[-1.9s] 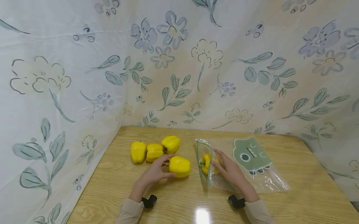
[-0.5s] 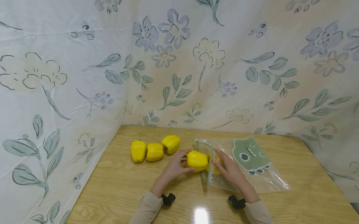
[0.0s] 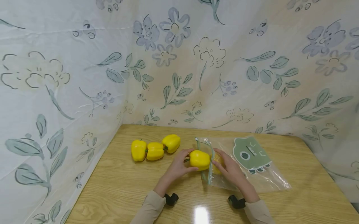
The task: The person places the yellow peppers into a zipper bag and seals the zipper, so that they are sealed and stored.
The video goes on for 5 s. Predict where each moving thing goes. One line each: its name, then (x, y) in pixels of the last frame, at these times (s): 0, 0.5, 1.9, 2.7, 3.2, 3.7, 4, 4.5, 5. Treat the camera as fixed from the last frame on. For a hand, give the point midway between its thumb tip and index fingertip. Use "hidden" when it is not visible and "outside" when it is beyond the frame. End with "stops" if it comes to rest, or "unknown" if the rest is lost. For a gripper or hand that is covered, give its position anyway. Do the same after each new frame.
yellow bell pepper: (200, 160) (202, 160) (209, 159) (208, 160) (208, 159) (210, 160) (211, 161) stops
left hand: (198, 159) (201, 160) (207, 159) (204, 158) (204, 157) (207, 159) (207, 160) (204, 161) (203, 162)

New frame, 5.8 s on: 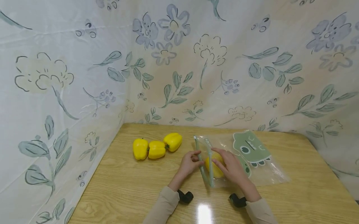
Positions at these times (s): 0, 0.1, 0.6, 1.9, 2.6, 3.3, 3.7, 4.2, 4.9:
yellow bell pepper: (173, 142) (173, 142) (173, 142) (173, 142) (174, 141) (174, 141) (176, 140) (178, 141) (182, 147)
left hand: (204, 157) (204, 157) (204, 158) (191, 146) (177, 140) (176, 141) (178, 141) (180, 142) (183, 148)

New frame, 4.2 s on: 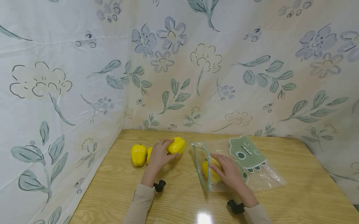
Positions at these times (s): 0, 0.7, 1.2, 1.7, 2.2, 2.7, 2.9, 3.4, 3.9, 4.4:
yellow bell pepper: (176, 146) (180, 152) (186, 158) (192, 165) (195, 166) (198, 167) (199, 166) (202, 164) stops
left hand: (178, 147) (181, 153) (187, 159) (192, 165) (196, 166) (200, 167) (200, 166) (204, 164) (203, 163) (200, 161)

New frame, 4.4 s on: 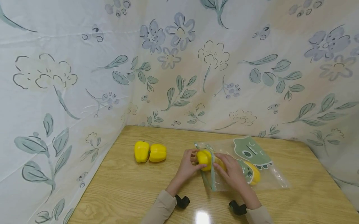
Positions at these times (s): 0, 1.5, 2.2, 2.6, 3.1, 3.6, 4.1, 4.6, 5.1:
yellow bell pepper: (206, 160) (212, 159) (213, 160) stops
left hand: (204, 158) (206, 158) (207, 159) (205, 159) (199, 157) (193, 154) (181, 150) (171, 148) (166, 150)

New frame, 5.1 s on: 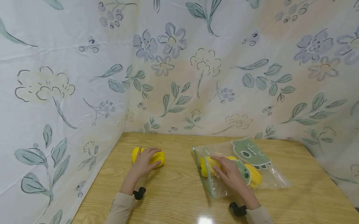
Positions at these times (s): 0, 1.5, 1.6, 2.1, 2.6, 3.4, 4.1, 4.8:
yellow bell pepper: (156, 159) (156, 158) (156, 158) (159, 158) (169, 160) (181, 159) (189, 164) (195, 167)
left hand: (162, 157) (159, 159) (159, 159) (162, 159) (171, 160) (184, 160) (191, 164) (197, 166)

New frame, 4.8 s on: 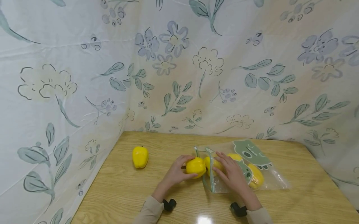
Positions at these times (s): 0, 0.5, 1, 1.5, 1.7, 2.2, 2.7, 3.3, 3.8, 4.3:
yellow bell pepper: (196, 167) (202, 170) (207, 172) (206, 174) (206, 174) (207, 172) (207, 171) (209, 169) (210, 166) (212, 165)
left hand: (198, 167) (204, 169) (209, 172) (204, 172) (204, 173) (205, 172) (205, 171) (206, 169) (207, 167) (209, 165)

